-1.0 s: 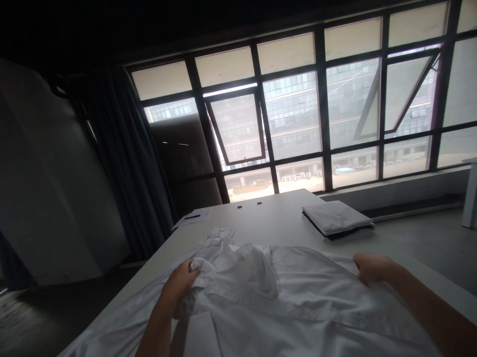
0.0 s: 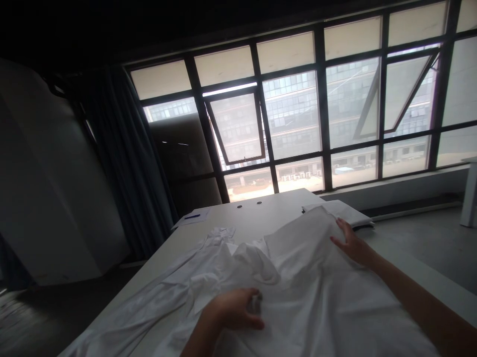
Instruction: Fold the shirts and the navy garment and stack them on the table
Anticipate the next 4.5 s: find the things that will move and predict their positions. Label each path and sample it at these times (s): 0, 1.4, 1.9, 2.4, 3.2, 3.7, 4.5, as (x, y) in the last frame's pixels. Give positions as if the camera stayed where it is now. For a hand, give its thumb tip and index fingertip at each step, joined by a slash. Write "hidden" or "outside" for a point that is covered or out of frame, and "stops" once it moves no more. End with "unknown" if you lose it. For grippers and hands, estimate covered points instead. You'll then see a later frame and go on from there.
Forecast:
white shirt: (291, 288) (284, 279) (285, 279) (286, 282) (285, 286) (288, 287) (290, 293)
left hand: (261, 332)/(259, 293) (253, 325)/(249, 284) unknown
right hand: (333, 235)/(336, 219) (290, 293)/(286, 272) (291, 291)/(288, 271) (293, 293)/(288, 273) (294, 330)/(286, 304) (284, 330)/(276, 293) (371, 323)/(357, 292)

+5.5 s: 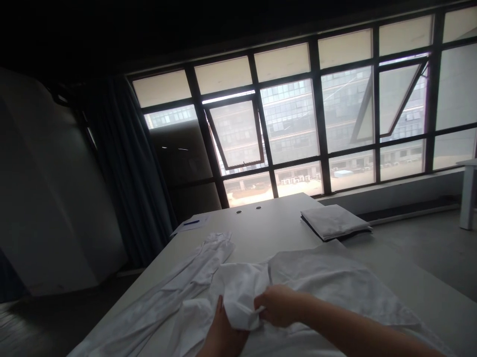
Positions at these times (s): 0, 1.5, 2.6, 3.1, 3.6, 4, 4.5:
white shirt: (291, 302) (296, 306) (291, 306) (292, 314) (293, 313) (294, 313) (291, 305)
left hand: (250, 319)/(250, 295) (249, 289)/(241, 274) (239, 288)/(233, 274) (237, 308)/(231, 289) (249, 324)/(241, 301) (221, 297)/(212, 286) (217, 282)/(214, 281)
right hand: (263, 316)/(257, 307) (346, 267)/(337, 258) (324, 263)/(325, 249) (343, 279)/(342, 263) (343, 293)/(336, 274) (357, 269)/(360, 257) (354, 256)/(350, 260)

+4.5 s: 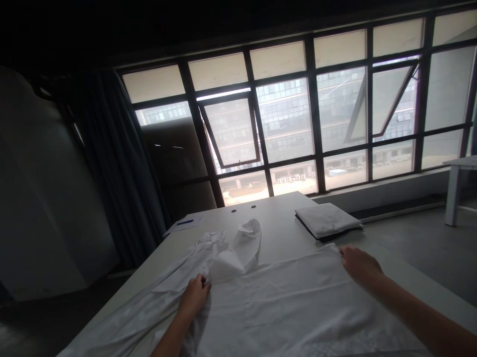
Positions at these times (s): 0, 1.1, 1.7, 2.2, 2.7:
white shirt: (283, 305) (278, 287) (278, 288) (280, 286) (279, 291)
left hand: (209, 283)/(206, 283) (235, 256)/(228, 244) (223, 315)/(219, 292) (223, 320)/(227, 308) outside/(222, 305)
right hand: (346, 255)/(343, 259) (300, 243)/(300, 229) (323, 279)/(321, 263) (262, 303)/(256, 284) (276, 299)/(275, 276)

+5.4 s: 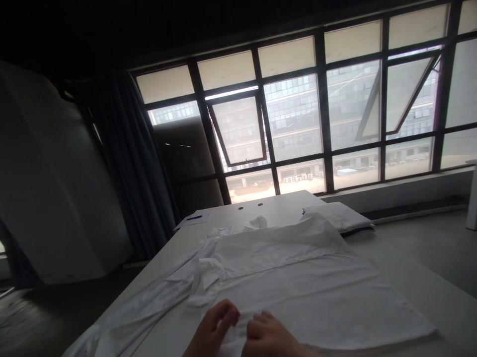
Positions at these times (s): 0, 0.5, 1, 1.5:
left hand: (236, 309)/(237, 322) (238, 327)/(238, 311) (229, 309)/(234, 312) (227, 326)/(227, 318)
right hand: outside (250, 353)/(242, 353) unknown

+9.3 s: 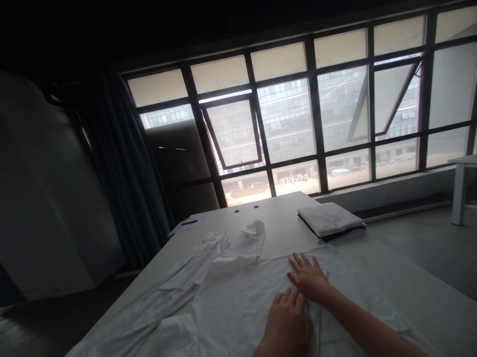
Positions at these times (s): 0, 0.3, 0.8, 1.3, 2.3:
left hand: (310, 323)/(303, 294) outside/(312, 318) (316, 354)/(304, 313) outside/(286, 317) (223, 331)/(220, 306)
right hand: (288, 274)/(289, 259) (289, 275)/(290, 259) (289, 280)/(288, 263) (292, 275)/(292, 259) (304, 287)/(303, 268)

